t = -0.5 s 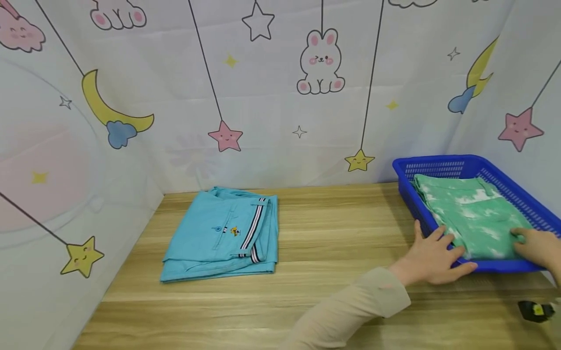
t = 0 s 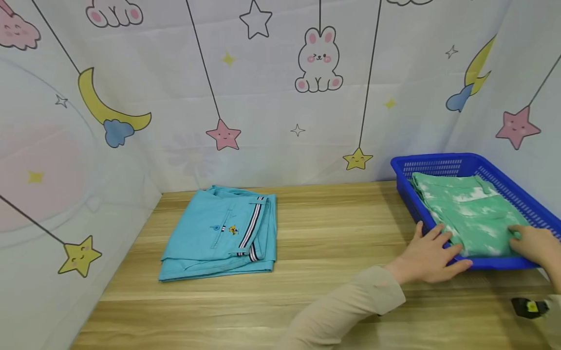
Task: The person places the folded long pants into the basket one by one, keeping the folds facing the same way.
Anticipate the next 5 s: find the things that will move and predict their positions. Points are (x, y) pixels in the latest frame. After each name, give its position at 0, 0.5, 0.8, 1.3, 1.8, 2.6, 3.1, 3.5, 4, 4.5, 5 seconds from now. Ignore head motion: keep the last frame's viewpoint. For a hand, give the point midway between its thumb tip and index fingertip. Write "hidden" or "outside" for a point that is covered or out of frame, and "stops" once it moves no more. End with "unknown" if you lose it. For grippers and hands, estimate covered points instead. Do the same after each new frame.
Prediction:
left hand: (459, 255) (456, 254) (446, 250) (430, 254) (413, 261) (382, 263) (367, 260) (356, 258) (339, 251) (325, 252) (312, 253)

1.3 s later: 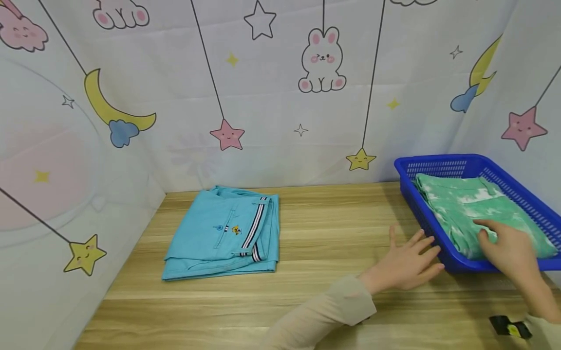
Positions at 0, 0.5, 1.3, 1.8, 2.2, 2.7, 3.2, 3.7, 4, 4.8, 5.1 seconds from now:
left hand: (435, 255) (417, 262) (386, 264) (370, 261) (359, 259) (342, 251) (328, 252) (315, 253) (309, 254) (294, 249) (286, 245)
right hand: (469, 225) (452, 224) (427, 224) (415, 224) (402, 226) (387, 227) (371, 234) (359, 240) (355, 238) (338, 231) (329, 233)

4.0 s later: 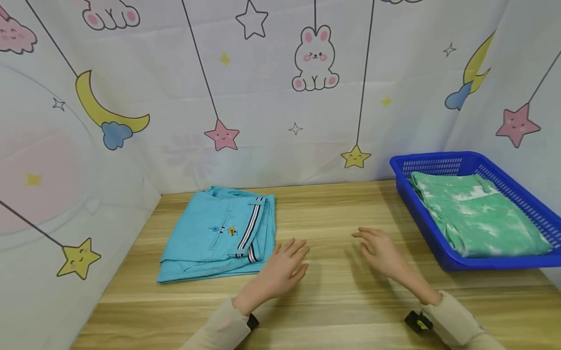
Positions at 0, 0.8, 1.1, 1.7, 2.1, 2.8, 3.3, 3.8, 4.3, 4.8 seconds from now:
left hand: (304, 254) (290, 249) (281, 245) (268, 245) (262, 241) (249, 231) (230, 226) (214, 223) (192, 220) (170, 220)
right hand: (350, 237) (334, 231) (325, 233) (315, 240) (310, 240) (299, 244) (296, 244) (291, 247) (285, 249) (282, 246)

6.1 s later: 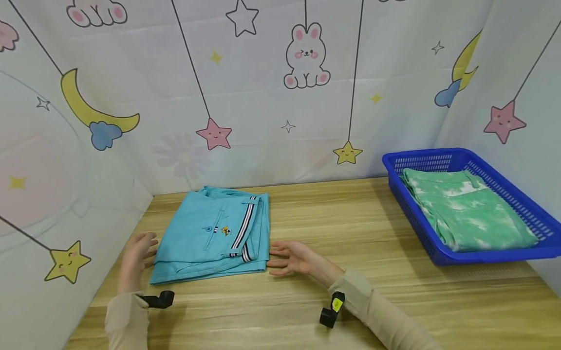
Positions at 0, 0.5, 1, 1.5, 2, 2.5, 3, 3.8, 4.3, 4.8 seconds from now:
light blue folded pants with striped waistband: (215, 233) (215, 233) (215, 233) (222, 231) (222, 231) (222, 231) (224, 231) (236, 232) (244, 231) (253, 231)
left hand: (152, 231) (157, 233) (160, 233) (171, 232) (170, 232) (170, 232) (172, 233) (184, 232) (192, 232) (200, 232)
right hand: (268, 244) (267, 245) (266, 247) (265, 252) (272, 246) (278, 238) (275, 237) (285, 240) (293, 242) (303, 242)

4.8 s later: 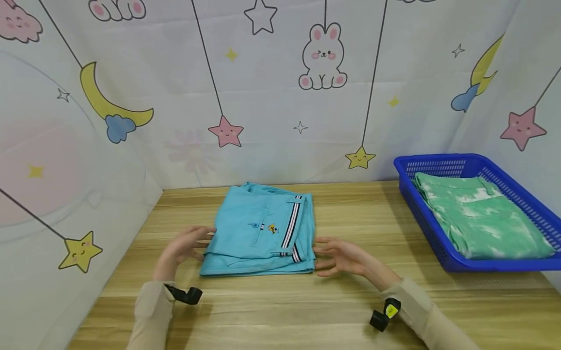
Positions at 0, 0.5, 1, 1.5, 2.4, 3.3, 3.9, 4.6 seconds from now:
light blue folded pants with striped waistband: (263, 229) (273, 229) (283, 229) (293, 228) (306, 228) stops
left hand: (211, 228) (222, 228) (231, 228) (241, 228) (255, 228) (248, 219) (250, 214) (251, 219)
right hand: (313, 242) (326, 240) (336, 238) (346, 238) (361, 236) (369, 247) (368, 253) (364, 251)

